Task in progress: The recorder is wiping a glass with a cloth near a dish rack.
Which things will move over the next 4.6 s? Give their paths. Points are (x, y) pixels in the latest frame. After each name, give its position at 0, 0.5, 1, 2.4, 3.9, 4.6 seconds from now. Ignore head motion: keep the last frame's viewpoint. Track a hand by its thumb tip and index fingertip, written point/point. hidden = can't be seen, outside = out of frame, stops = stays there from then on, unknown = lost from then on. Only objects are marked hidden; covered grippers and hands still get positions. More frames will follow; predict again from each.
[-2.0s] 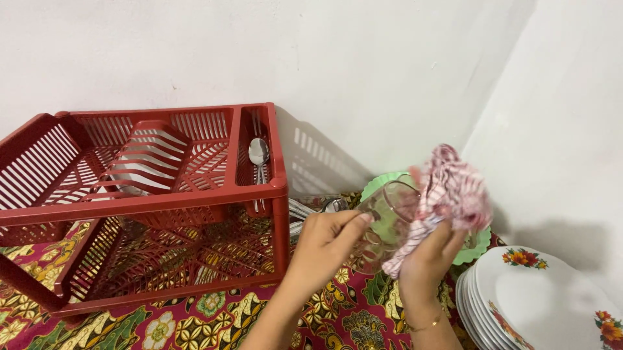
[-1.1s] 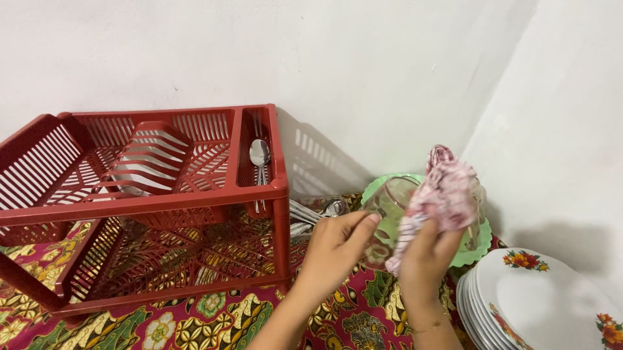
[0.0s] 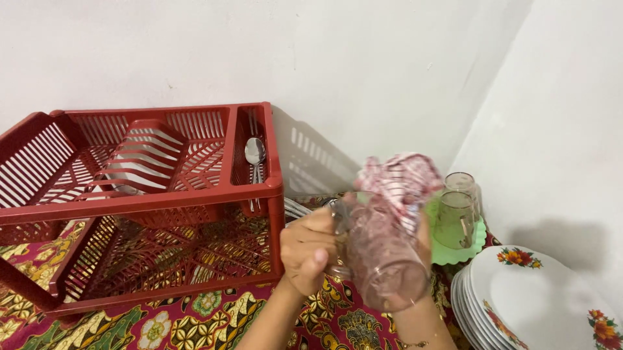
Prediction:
clear glass mug with handle: (384, 256) (396, 251) (338, 185) (360, 197) (365, 207) (379, 220)
red and white checked cloth: (401, 187) (456, 203) (373, 204) (403, 195) (400, 193) (429, 193)
left hand: (323, 248)/(327, 272) (351, 207)/(367, 234) (301, 190)/(318, 209) (314, 194)/(339, 202) (329, 195)/(342, 213) (359, 211)/(369, 223)
right hand: (410, 216)/(421, 198) (441, 190)/(437, 186) (370, 222)/(379, 189) (392, 219)/(417, 191) (406, 215)/(408, 188) (420, 211)/(430, 191)

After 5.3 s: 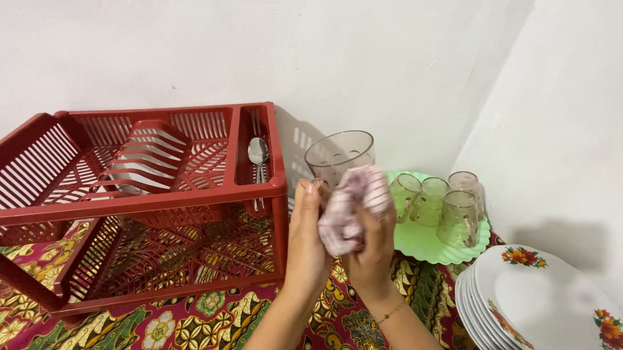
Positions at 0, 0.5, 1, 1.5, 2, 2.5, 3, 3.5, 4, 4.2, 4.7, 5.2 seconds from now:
clear glass mug with handle: (341, 173) (374, 211) (357, 173) (364, 198) (371, 201) (352, 188) (377, 219) (342, 177) (376, 219) (358, 202) (368, 202) (345, 190)
red and white checked cloth: (354, 206) (419, 184) (348, 206) (404, 193) (406, 196) (388, 211) (437, 194) (377, 210) (437, 189) (403, 191) (408, 198) (400, 198)
left hand: (313, 189)/(333, 194) (347, 197)/(363, 214) (327, 193)/(342, 203) (312, 191)/(332, 207) (356, 202)/(360, 223) (304, 183)/(320, 207) (356, 205)/(361, 226) (304, 188)/(322, 200) (355, 202)/(368, 216) (316, 190)/(329, 212) (354, 205)/(358, 226) (291, 188)/(317, 195)
right hand: (330, 219)/(351, 201) (430, 205)/(448, 181) (326, 213)/(345, 205) (398, 222)/(414, 196) (372, 203)/(422, 184) (365, 226)/(393, 202) (428, 213)/(449, 186) (354, 220)/(374, 194) (413, 215)/(432, 192) (383, 219)/(388, 201) (381, 202)/(402, 178) (364, 214)/(379, 187)

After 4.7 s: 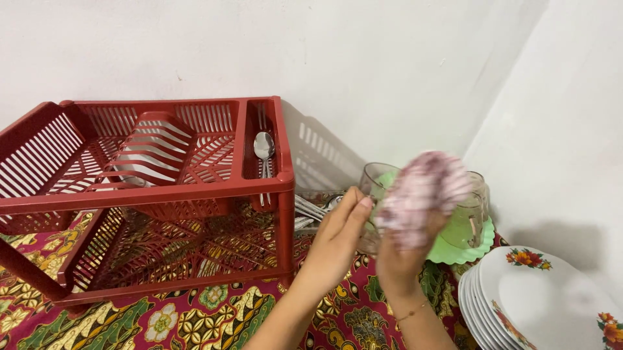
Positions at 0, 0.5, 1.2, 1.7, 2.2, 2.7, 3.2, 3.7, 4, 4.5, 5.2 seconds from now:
clear glass mug with handle: (380, 199) (356, 186) (379, 217) (375, 170) (384, 212) (379, 200) (372, 188) (386, 218) (370, 186) (387, 221) (383, 195)
red and white checked cloth: (421, 196) (412, 196) (429, 189) (375, 204) (438, 189) (413, 205) (432, 200) (461, 197) (421, 204) (472, 206) (413, 208)
left hand: (365, 201)/(368, 223) (302, 183)/(328, 191) (354, 196)/(359, 216) (346, 190)/(358, 205) (348, 194)/(358, 217) (360, 200)/(364, 222) (325, 187)/(339, 207) (363, 206)/(363, 228) (337, 192)/(352, 207) (366, 208)/(369, 232) (364, 202)/(371, 220)
right hand: (393, 200)/(416, 176) (375, 211)/(391, 185) (433, 197)/(425, 167) (346, 213)/(367, 191) (391, 222)/(400, 200) (392, 216)/(410, 194) (401, 215)/(410, 188) (447, 214)/(465, 177) (398, 221)/(403, 195) (428, 233)/(473, 195) (382, 220)/(405, 199)

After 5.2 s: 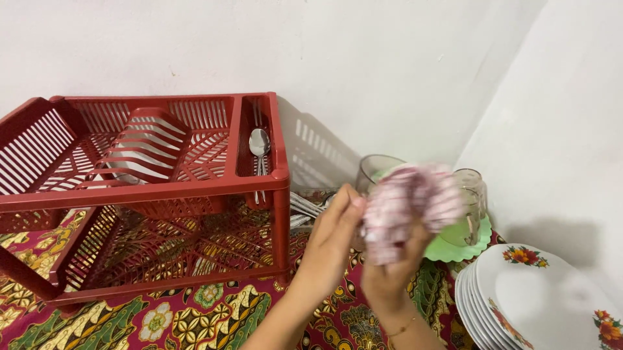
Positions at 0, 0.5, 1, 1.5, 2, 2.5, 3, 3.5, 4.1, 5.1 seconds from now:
clear glass mug with handle: (380, 192) (373, 187) (389, 215) (359, 166) (381, 218) (377, 186) (367, 193) (374, 201) (356, 196) (353, 195)
red and white checked cloth: (411, 206) (431, 194) (471, 193) (361, 201) (410, 182) (407, 199) (416, 191) (437, 195) (385, 196) (395, 218)
left hand: (360, 200)/(367, 218) (331, 190)/(343, 210) (370, 203)/(374, 227) (324, 184)/(345, 197) (330, 188)/(337, 212) (355, 193)/(361, 215) (306, 178)/(325, 191) (353, 192)/(354, 212) (349, 196)/(344, 208) (377, 209)/(364, 207)
right hand: (379, 218)/(402, 197) (415, 215)/(413, 186) (455, 209)/(465, 173) (333, 219)/(358, 193) (407, 210)/(392, 192) (373, 198)/(380, 190) (413, 205)/(388, 175) (403, 212)/(415, 192) (388, 203)/(409, 160) (426, 250)/(385, 183)

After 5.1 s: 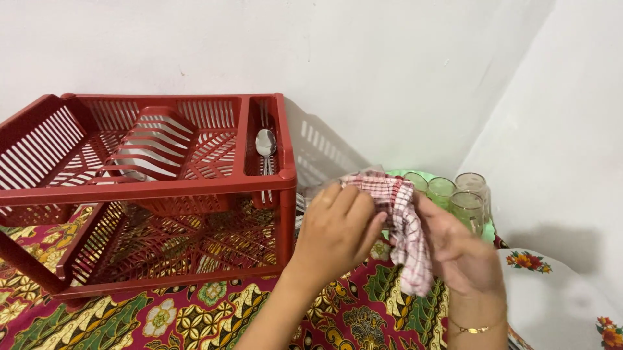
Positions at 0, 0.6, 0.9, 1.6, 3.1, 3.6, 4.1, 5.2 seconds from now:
clear glass mug with handle: (358, 194) (361, 229) (380, 209) (388, 191) (387, 204) (383, 193) stops
red and white checked cloth: (399, 218) (379, 247) (404, 215) (412, 206) (419, 211) (409, 221) (407, 217) (408, 210)
left hand: (381, 209)/(369, 207) (366, 202)/(363, 214) (394, 226)/(379, 182) (373, 217)/(371, 170) (369, 232)/(379, 199) (362, 190)/(356, 162) (366, 199)/(352, 172) (368, 195)/(354, 170)
right hand: (430, 250)/(390, 183) (383, 278)/(370, 221) (397, 221)/(388, 199) (411, 210)/(409, 196) (425, 203)/(414, 178) (401, 213)/(421, 226) (417, 201)/(423, 200) (400, 201)/(403, 203)

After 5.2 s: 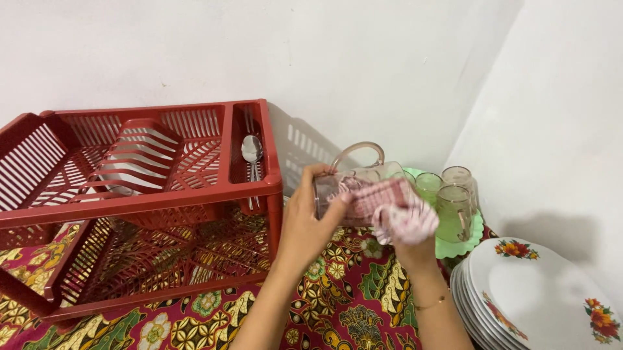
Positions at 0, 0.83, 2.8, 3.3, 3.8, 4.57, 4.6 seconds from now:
clear glass mug with handle: (360, 192) (374, 204) (363, 210) (359, 206) (365, 212) (361, 215) (361, 216)
red and white checked cloth: (391, 208) (400, 203) (389, 243) (387, 235) (389, 212) stops
left hand: (349, 196)/(336, 173) (373, 228)/(358, 184) (344, 193)/(347, 180) (341, 199)/(344, 185) (366, 237)/(350, 189) (364, 243)/(355, 196) (363, 242)/(354, 196)
right hand: (383, 200)/(387, 202) (409, 189)/(400, 180) (408, 207)/(408, 212) (375, 226)/(386, 232) (391, 200)/(391, 184) stops

